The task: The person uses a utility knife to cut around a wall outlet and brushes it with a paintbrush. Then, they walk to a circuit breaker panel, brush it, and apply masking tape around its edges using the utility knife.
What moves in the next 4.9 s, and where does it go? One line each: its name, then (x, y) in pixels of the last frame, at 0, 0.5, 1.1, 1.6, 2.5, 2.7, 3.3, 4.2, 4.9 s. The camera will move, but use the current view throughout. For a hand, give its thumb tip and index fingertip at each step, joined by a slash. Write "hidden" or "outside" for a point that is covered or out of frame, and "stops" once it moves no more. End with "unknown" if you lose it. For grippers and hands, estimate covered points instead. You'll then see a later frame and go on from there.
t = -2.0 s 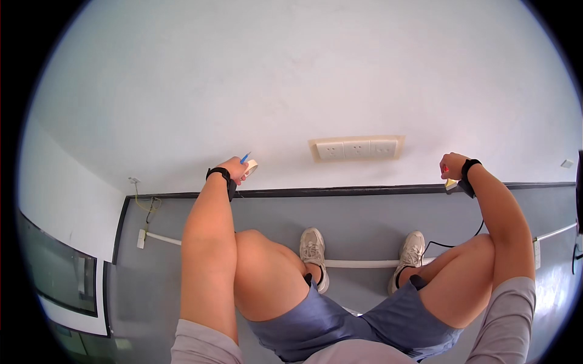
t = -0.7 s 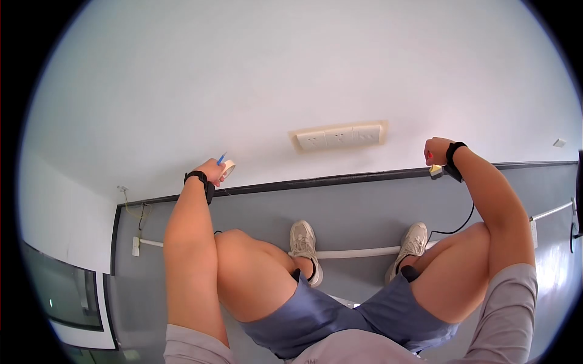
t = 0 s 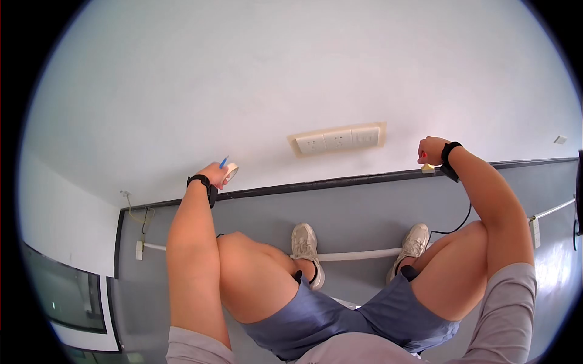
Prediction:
paintbrush with yellow and red handle: (427, 167) (423, 170) (407, 162) (390, 136) (403, 144) (400, 143) (375, 144) (315, 139) (387, 133)
roll of masking tape: (230, 172) (231, 171) (229, 171) (228, 172) (229, 171) (228, 168) (174, 170) (159, 183) (158, 181)
blue utility knife: (223, 164) (224, 161) (222, 162) (222, 162) (222, 162) (219, 160) (168, 171) (160, 179) (160, 177)
left hand: (228, 165)/(226, 176) (228, 164)/(228, 174) (226, 164)/(226, 175) (227, 165)/(226, 174) (226, 164)/(225, 175) (224, 160)/(225, 171) (175, 166)/(180, 175) (167, 175)/(167, 184) (166, 173)/(167, 182)
right hand: (422, 160)/(424, 157) (423, 167)/(423, 165) (404, 157)/(409, 155) (385, 129)/(396, 130) (396, 133)/(407, 134) (394, 135)/(406, 137) (377, 138)/(382, 139) (323, 140)/(321, 137) (400, 132)/(397, 130)

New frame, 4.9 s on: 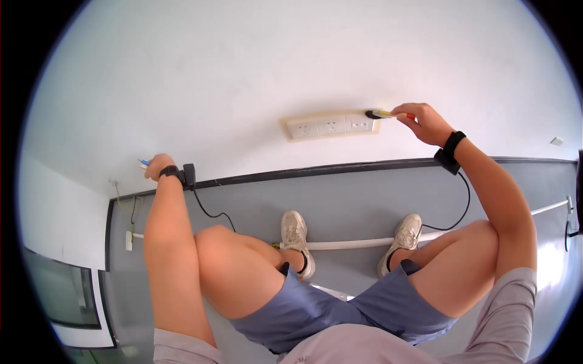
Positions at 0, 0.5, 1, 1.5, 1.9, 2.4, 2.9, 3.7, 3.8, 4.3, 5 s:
paintbrush with yellow and red handle: (386, 115) (409, 134) (361, 110) (279, 124) (324, 142) (369, 162) (399, 163) (400, 169) (400, 169) (387, 153) (362, 126)
roll of masking tape: (144, 167) (144, 163) (143, 161) (145, 162) (146, 160) (145, 160) (145, 158) (141, 154) (141, 154) (139, 154) (139, 158)
blue utility knife: (146, 163) (144, 159) (145, 156) (146, 158) (146, 157) (146, 157) (145, 154) (142, 148) (142, 148) (140, 149) (139, 152)
left hand: (152, 159)/(153, 168) (150, 155)/(153, 165) (151, 153)/(152, 164) (150, 154)/(152, 164) (150, 154)/(152, 163) (150, 152)/(152, 163) (149, 150)/(152, 160) (148, 143)/(150, 153) (149, 142)/(150, 153) (148, 144)/(149, 154) (152, 147)/(149, 157)
right hand: (401, 114)/(396, 112) (413, 131)/(414, 130) (364, 118)/(372, 120) (293, 130)/(285, 133) (299, 171)/(297, 174) (374, 165)/(379, 159) (402, 163)/(411, 160) (406, 170)/(411, 166) (406, 168)/(410, 165) (406, 160)/(406, 159) (370, 119)/(371, 120)

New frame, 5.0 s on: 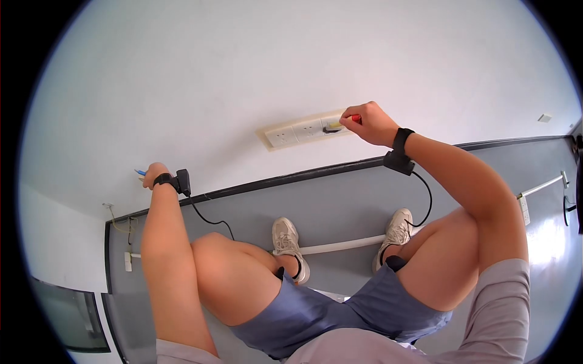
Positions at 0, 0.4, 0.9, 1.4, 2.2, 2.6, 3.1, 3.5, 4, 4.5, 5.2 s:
paintbrush with yellow and red handle: (339, 125) (347, 124) (344, 134) (301, 165) (309, 169) (314, 141) (261, 137) (273, 130) (310, 120) (364, 118) (356, 120)
right hand: (345, 117)/(347, 118) (350, 116)/(354, 120) (348, 126)/(354, 129) (321, 183)/(316, 183) (329, 178)/(322, 174) (321, 144)/(320, 139) (273, 143)/(268, 139) (283, 133)/(280, 129) (322, 123)/(320, 119) (371, 117)/(370, 115) (366, 120)/(366, 119)

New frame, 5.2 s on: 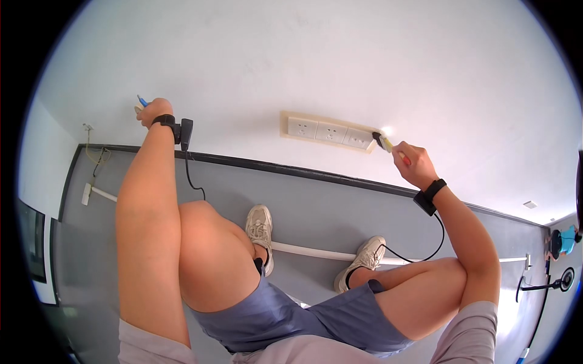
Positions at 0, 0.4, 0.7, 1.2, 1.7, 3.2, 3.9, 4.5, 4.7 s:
paintbrush with yellow and red handle: (388, 146) (384, 158) (387, 145) (362, 136) (297, 123) hidden (436, 177) hidden hidden
blue utility knife: (143, 102) (143, 104) (144, 104) (145, 105) (147, 107) (135, 112) (142, 100) stops
left hand: (154, 102)/(145, 113) (154, 103)/(146, 114) (154, 103)/(147, 115) (154, 104)/(147, 115) (153, 106)/(149, 117) (145, 110)/(141, 120) (151, 100)/(145, 111) stops
right hand: (396, 150)/(397, 149) (392, 159)/(394, 158) (396, 148)/(394, 146) (365, 131)/(366, 134) (303, 124)/(307, 126) (415, 187)/(411, 188) (414, 188)/(416, 186) (417, 185)/(421, 185) (420, 172)/(423, 172)

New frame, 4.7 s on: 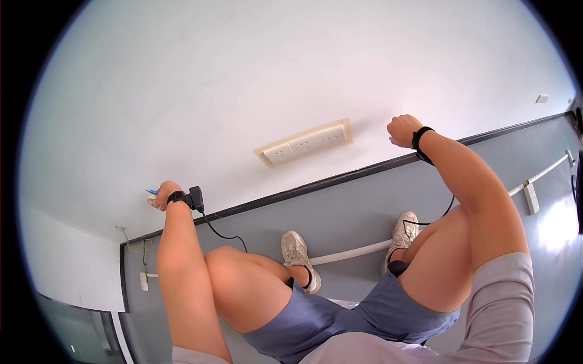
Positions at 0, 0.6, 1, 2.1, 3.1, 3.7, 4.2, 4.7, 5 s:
paintbrush with yellow and red handle: hidden hidden (421, 115) (413, 154) hidden (385, 149) (404, 166) (413, 191) (411, 192)
roll of masking tape: (152, 198) (152, 199) (148, 192) (296, 163) (333, 175) (362, 178) (391, 194) (390, 204) (387, 197)
blue utility knife: (153, 192) (153, 191) (150, 184) (274, 164) (274, 158) (312, 163) (324, 216) (339, 208) (349, 212)
left hand: (160, 189)/(159, 199) (160, 189)/(160, 199) (156, 182)/(154, 195) (288, 157)/(299, 161) (279, 157)/(285, 167) (312, 172)/(313, 180) (326, 217)/(325, 223) (341, 209)/(336, 213) (352, 212)/(345, 212)
right hand: (396, 135)/(399, 134) (392, 96)/(398, 108) (378, 83)/(386, 99) (386, 174)/(391, 172) (334, 171)/(343, 168) (365, 182)/(369, 170) (389, 191)/(398, 186) (392, 208)/(398, 205) (388, 200)/(393, 200)

